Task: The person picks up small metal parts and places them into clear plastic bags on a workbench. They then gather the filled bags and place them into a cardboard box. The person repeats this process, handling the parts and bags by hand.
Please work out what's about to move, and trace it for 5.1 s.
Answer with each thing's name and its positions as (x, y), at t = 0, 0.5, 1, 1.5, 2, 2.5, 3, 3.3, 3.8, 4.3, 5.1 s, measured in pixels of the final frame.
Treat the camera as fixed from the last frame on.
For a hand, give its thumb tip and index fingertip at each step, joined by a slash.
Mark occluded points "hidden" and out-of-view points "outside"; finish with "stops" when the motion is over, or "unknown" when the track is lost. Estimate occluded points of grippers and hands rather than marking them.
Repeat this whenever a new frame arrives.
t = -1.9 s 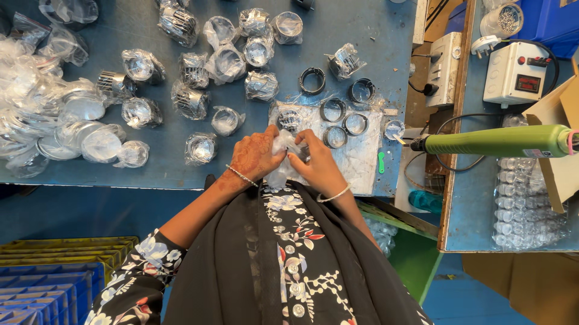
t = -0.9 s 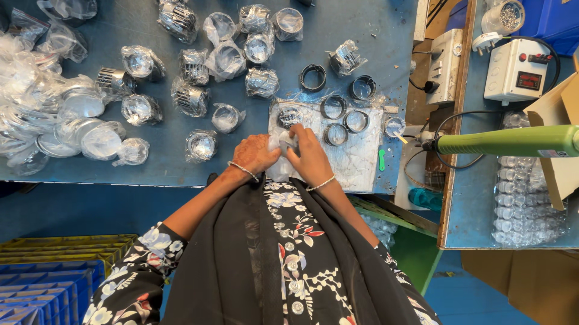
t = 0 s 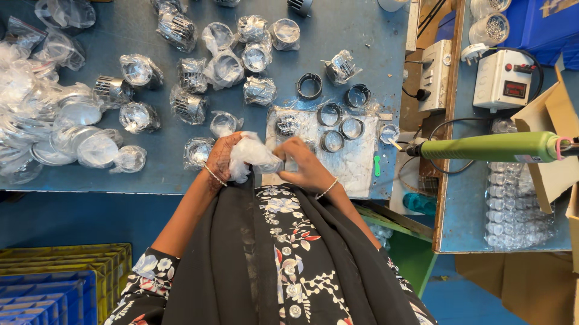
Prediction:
bunch of clear plastic bags: (246, 155) (187, 133) (154, 138) (218, 166) (249, 184) (266, 176) (247, 189) (242, 191) (232, 195) (238, 190) (258, 168)
black metal ring: (282, 161) (326, 113) (332, 96) stops
black metal ring: (225, 124) (225, 124) (225, 124) (244, 133) (286, 146) (282, 138) (283, 153) (278, 154) (275, 168) (277, 165) (284, 154)
left hand: (242, 133)/(251, 133) (163, 118)/(165, 117) (140, 133)/(129, 121) (221, 138)/(229, 123) (271, 155)/(276, 148) (273, 150)/(278, 131) (265, 172)/(275, 155) (257, 170)/(266, 155) (250, 194)/(256, 188) (252, 187)/(259, 183) (256, 145)/(261, 138)
right hand: (281, 172)/(279, 156) (318, 120)/(329, 120) (250, 115)/(250, 108) (255, 128)/(243, 119) (305, 127)/(295, 127) (292, 149)/(289, 130) (297, 162)/(292, 150) (290, 166)/(287, 153) (287, 181)/(283, 167) (290, 177)/(285, 165) (293, 164)/(290, 158)

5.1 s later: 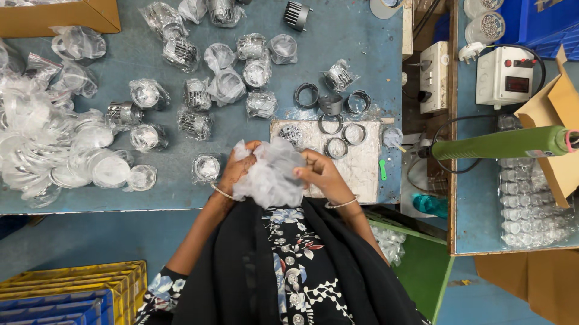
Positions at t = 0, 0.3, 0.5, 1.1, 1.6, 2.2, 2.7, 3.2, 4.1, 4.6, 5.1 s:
bunch of clear plastic bags: (264, 179) (243, 188) (254, 176) (222, 141) (192, 165) (224, 151) (278, 161) (256, 152) (163, 169) (184, 149) (270, 164)
black metal ring: (288, 164) (307, 185) (314, 166) (320, 152) (311, 114) hidden hidden hidden hidden hidden hidden
black metal ring: (283, 49) (283, 49) (283, 49) (283, 49) (283, 49) (280, 44) (287, 120) (249, 110) hidden hidden (265, 126)
left hand: (260, 157)/(265, 149) (244, 177)/(251, 172) (255, 158)/(260, 154) (217, 128)/(222, 124) (180, 148)/(186, 145) (214, 119)/(217, 118) (282, 126)/(282, 125) (246, 121)/(246, 121) (132, 157)/(134, 158) (158, 133)/(159, 131) (270, 135)/(261, 138)
right hand: (297, 173)/(294, 168) (328, 147)/(339, 157) (303, 160)/(306, 163) (322, 148)/(317, 131) (305, 114)/(312, 108) (280, 50)/(285, 45) (305, 120)/(301, 111) (255, 126)/(256, 119) outside (136, 48)/(142, 52) (279, 128)/(282, 123)

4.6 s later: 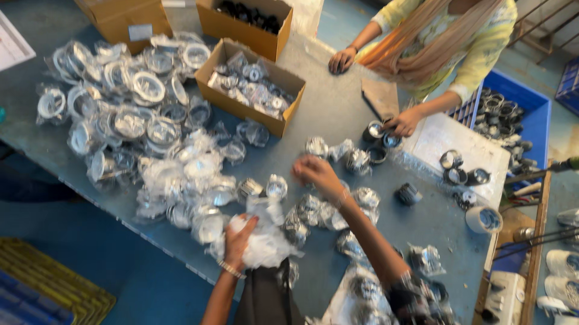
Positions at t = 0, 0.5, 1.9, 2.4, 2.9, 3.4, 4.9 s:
bunch of clear plastic bags: (264, 244) (337, 312) outside outside (340, 315) (352, 289) (378, 184)
black metal ring: hidden (358, 279) outside (363, 315) (375, 299) (428, 289) hidden
black metal ring: (390, 261) (390, 261) (390, 261) (390, 261) (390, 261) (390, 261) (397, 154)
left hand: (255, 219)/(255, 217) (352, 286)/(339, 280) outside (344, 303)/(338, 293) (347, 291)/(351, 288) (369, 268)/(366, 254) (392, 163)/(388, 157)
right hand: (296, 166)/(296, 169) (363, 284)/(369, 282) outside (368, 324)/(358, 315) (377, 295)/(375, 284) (415, 297)/(423, 277) (439, 176)/(450, 164)

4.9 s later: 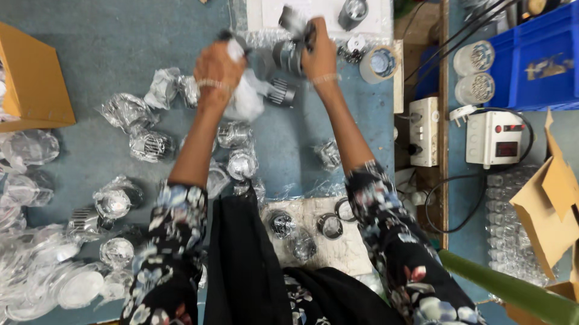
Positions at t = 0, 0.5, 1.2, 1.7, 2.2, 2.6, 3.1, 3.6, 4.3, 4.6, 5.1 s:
bunch of clear plastic bags: (244, 92) (237, 131) (210, 269) (230, 195) (204, 238) (230, 264) (236, 277) (261, 290) (275, 295) (279, 300) (261, 276)
black metal ring: (346, 209) (346, 209) (347, 165) (303, 87) (304, 95) (304, 95) (304, 95) (304, 95) hidden hidden hidden
black metal ring: (329, 226) (329, 226) (336, 184) (296, 113) stops
black metal ring: (210, 184) (210, 184) (210, 184) (211, 161) (230, 207) (258, 246) (281, 270) (262, 278) (292, 291) (296, 291) (277, 253)
left hand: (242, 54)/(234, 48) (236, 93)/(230, 89) (206, 239)/(198, 226) (216, 163)/(209, 148) (218, 204)/(220, 191) (244, 234)/(246, 222) (241, 242)/(246, 241) (263, 264)/(260, 257) (281, 268)/(274, 252) (281, 267)/(275, 265) (242, 249)/(238, 249)
right hand: (304, 39)/(307, 13) (343, 140)/(341, 124) (341, 172)/(346, 146) (290, 87)/(311, 42) (259, 213)/(254, 186) (261, 233)/(257, 218) (287, 246)/(281, 237) (288, 256)/(282, 247) (296, 252)/(297, 250) (303, 245)/(302, 244) (311, 220)/(313, 219)

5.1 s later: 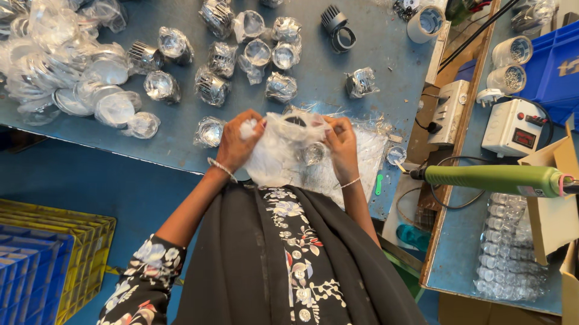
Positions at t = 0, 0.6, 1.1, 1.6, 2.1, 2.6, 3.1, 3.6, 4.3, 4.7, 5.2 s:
bunch of clear plastic bags: (269, 161) (274, 155) (257, 132) (221, 76) (234, 59) (243, 65) (265, 126) (261, 154) (250, 148) (242, 129) (228, 132)
black metal ring: (295, 126) (285, 133) (273, 113) (236, 27) (250, 28) outside stops
left hand: (262, 126)/(257, 128) (274, 123)/(269, 122) (262, 106)/(261, 102) (212, 54)/(207, 51) (212, 33)/(213, 42) (227, 50)/(221, 54) (255, 102)/(252, 93) (253, 129)/(256, 115) (244, 123)/(243, 110) (233, 109)/(230, 94) (214, 112)/(210, 100)
right hand: (328, 129)/(331, 129) (289, 118)/(284, 124) (282, 109)/(274, 117) (257, 48)/(250, 44) (274, 15)/(264, 19) outside (273, 19)/outside (307, 249)/(270, 254) (350, 308)/(335, 276) (326, 317)/(292, 290) (339, 314)/(298, 290)

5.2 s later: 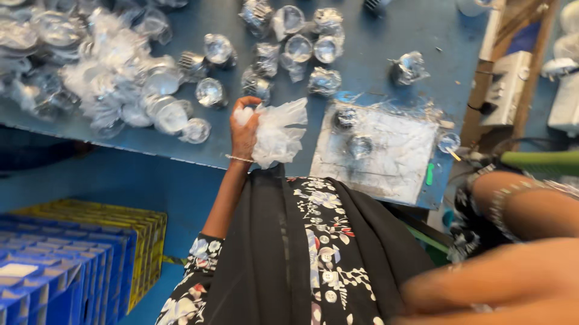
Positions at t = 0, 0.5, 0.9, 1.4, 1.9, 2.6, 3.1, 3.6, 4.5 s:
bunch of clear plastic bags: (276, 132) (272, 125) (251, 123) (252, 122) (282, 123) (306, 155) (310, 153) (320, 154) (307, 153)
ring in clear plastic bag: (289, 21) (289, 21) (289, 21) (289, 26) (306, 80) (333, 117) (340, 117) (337, 118) (341, 130)
left hand: (261, 113)/(257, 102) (258, 105)/(253, 93) (232, 106)/(230, 95) (243, 101)/(238, 90) (296, 90)/(288, 72) (324, 131)/(313, 124) (330, 131)/(323, 124) (327, 126)/(321, 118) (328, 131)/(325, 133)
right hand: outside/(397, 302) (290, 264)/(238, 237) (406, 188)/(378, 170) (284, 44)/(289, 32) (319, 77)/(307, 79) (332, 125)/(329, 124) (335, 130)/(336, 122) (335, 122)/(334, 125) (354, 125)/(343, 120)

